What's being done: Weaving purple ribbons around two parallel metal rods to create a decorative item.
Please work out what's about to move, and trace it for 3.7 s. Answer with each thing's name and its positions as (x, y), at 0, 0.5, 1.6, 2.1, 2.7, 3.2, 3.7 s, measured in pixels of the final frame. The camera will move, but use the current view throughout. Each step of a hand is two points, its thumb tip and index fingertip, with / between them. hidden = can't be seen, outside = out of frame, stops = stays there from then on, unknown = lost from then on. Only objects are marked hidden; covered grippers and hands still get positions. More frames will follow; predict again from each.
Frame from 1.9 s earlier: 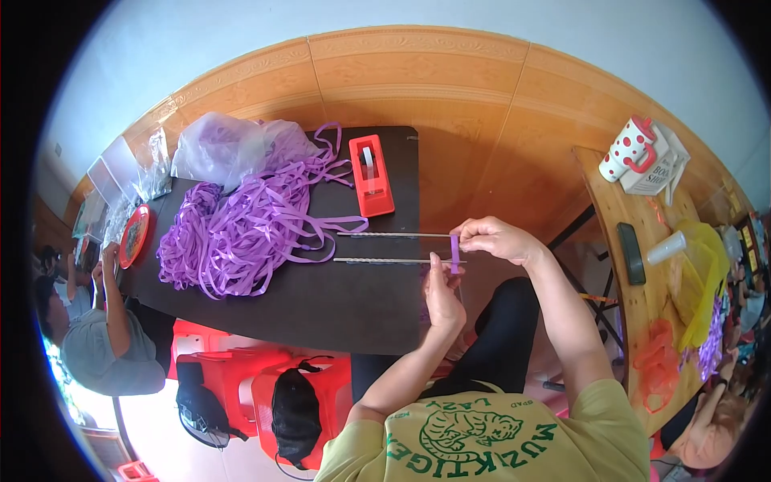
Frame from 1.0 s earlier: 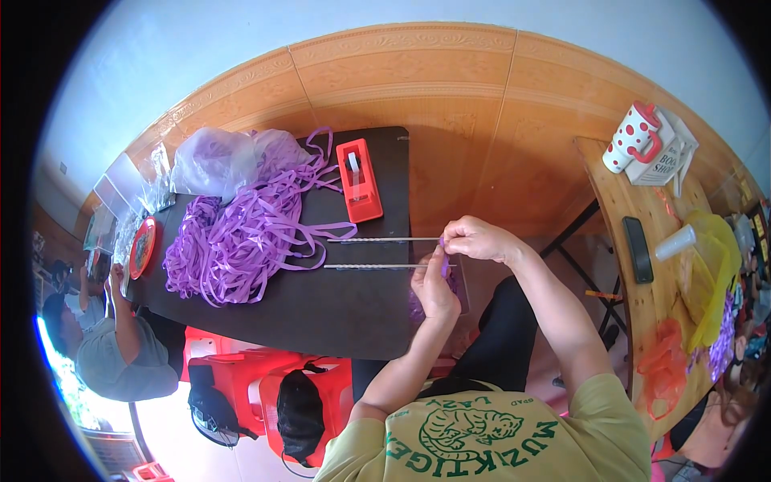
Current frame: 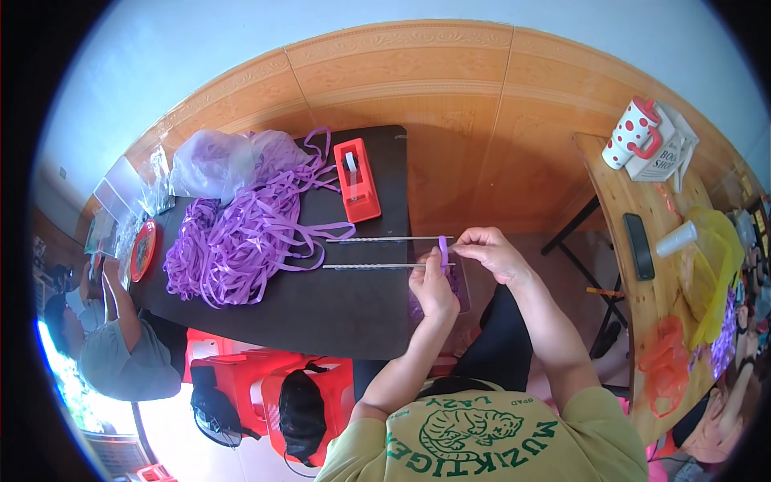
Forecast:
left hand: (434, 251)/(436, 256) (436, 256)/(438, 264) (445, 260)/(447, 257) stops
right hand: (457, 246)/(456, 252) (446, 251)/(439, 252) (450, 223)/(444, 223) (442, 248)/(441, 249) (440, 253)/(445, 251) (446, 250)/(450, 250) (461, 246)/(461, 244)

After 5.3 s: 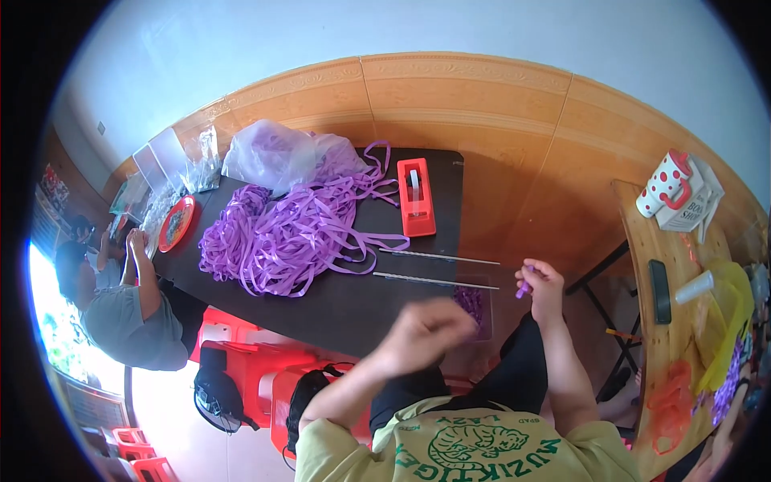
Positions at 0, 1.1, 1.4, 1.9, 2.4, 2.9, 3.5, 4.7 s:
left hand: (467, 328)/(471, 329) (410, 228)/(406, 216) (411, 228)/(408, 215) (411, 228)/(408, 215) (413, 228)/(410, 215) (414, 227)/(409, 214) (413, 227)/(410, 215) (314, 243)/(310, 237)
right hand: (526, 269)/(526, 261) (434, 220)/(430, 211) (433, 219)/(431, 213) (425, 203)/(426, 188) (426, 199)/(428, 182) (430, 207)/(434, 189) (432, 222)/(442, 207) (464, 282)/(465, 276)

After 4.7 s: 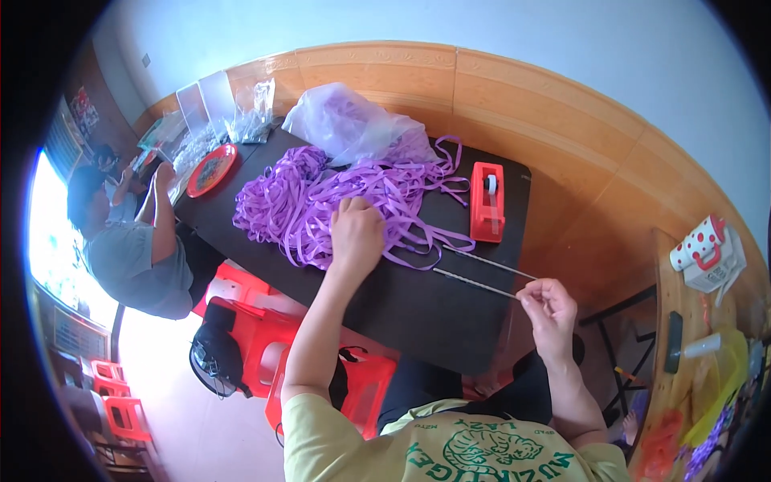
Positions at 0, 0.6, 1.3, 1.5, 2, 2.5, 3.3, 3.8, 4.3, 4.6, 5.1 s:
purple satin ribbon: hidden (460, 318) (556, 357) (562, 347) (548, 295) (534, 292) (519, 293) (506, 306) stops
left hand: (381, 224)/(377, 217) (532, 350)/(547, 343) (558, 356)/(565, 329) (555, 342)/(560, 338) (544, 305)/(547, 300) (530, 301)/(527, 289) (528, 310)/(530, 306) (498, 337)/(498, 334) (492, 345)/(492, 342) stops
right hand: (526, 296)/(529, 291) (523, 363)/(522, 339) (568, 350)/(569, 347) (568, 341)/(569, 337) (560, 287)/(559, 282) (533, 289)/(530, 284) (493, 340)/(489, 339) (489, 339)/(488, 339) (499, 332)/(499, 330) (505, 312)/(506, 313) (489, 336)/(488, 336)

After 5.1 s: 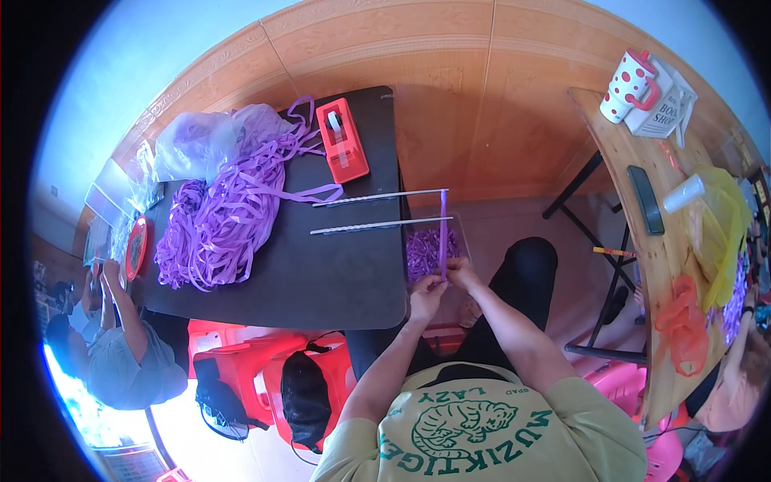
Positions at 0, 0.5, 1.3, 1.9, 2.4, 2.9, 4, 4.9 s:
right hand: (439, 271)/(438, 272) (441, 282)/(442, 281) (456, 272)/(455, 269) (445, 275)/(444, 270) (444, 247)/(447, 246) (448, 208)/(451, 209) (442, 266)/(437, 258) (435, 258)/(437, 256)

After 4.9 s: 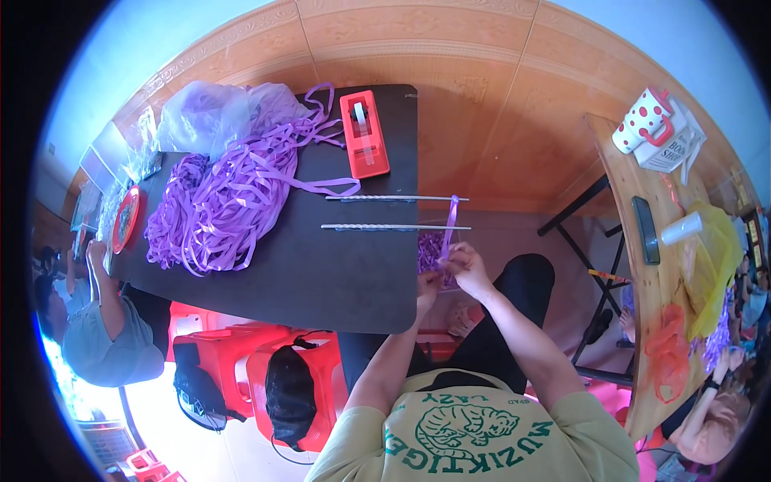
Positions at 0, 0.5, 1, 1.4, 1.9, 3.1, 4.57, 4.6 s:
purple satin ribbon: (449, 229) (453, 233) (455, 219) (452, 219) (452, 219) (452, 250) (460, 260) (461, 259)
left hand: (440, 276)/(442, 273) (449, 279)/(449, 274) (448, 284)/(446, 282) (449, 283)/(448, 280) (444, 286)/(441, 279) (458, 327)/(455, 323) (448, 270)/(464, 255) (447, 270)/(465, 255)
right hand: (443, 263)/(445, 261) (459, 228)/(451, 223) (456, 233)/(448, 231) (451, 235)/(445, 234) (450, 235)/(446, 232) (450, 246)/(449, 240) (461, 289)/(463, 295) (462, 289)/(465, 295)

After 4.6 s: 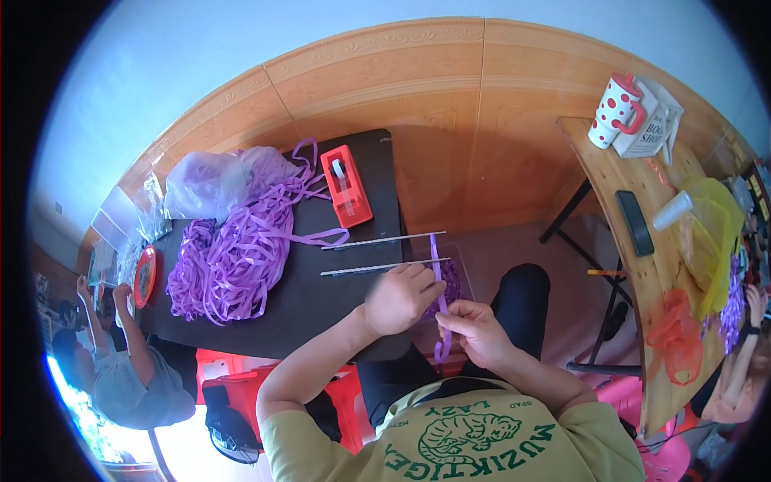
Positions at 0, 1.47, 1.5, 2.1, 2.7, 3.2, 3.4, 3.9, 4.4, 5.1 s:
purple satin ribbon: (438, 289) (432, 227) (432, 227) (435, 250) (441, 270) (442, 273) (444, 274) (443, 274) (441, 281) (438, 229)
left hand: (428, 301)/(442, 285) (435, 209)/(428, 213) (435, 208)/(428, 212) (433, 263)/(436, 255) (446, 295)/(443, 287) (446, 294)/(450, 296) (452, 303)/(455, 306) (457, 322)/(461, 323) (438, 339)/(446, 330) (439, 259)/(435, 247)
right hand: (443, 316)/(446, 321) (439, 223)/(429, 215) (438, 222)/(428, 215) (437, 258)/(433, 254) (449, 310)/(443, 309) (456, 317)/(450, 323) (456, 320)/(450, 327) (464, 304)/(453, 294) (454, 324)/(444, 314) (422, 203)/(429, 207)

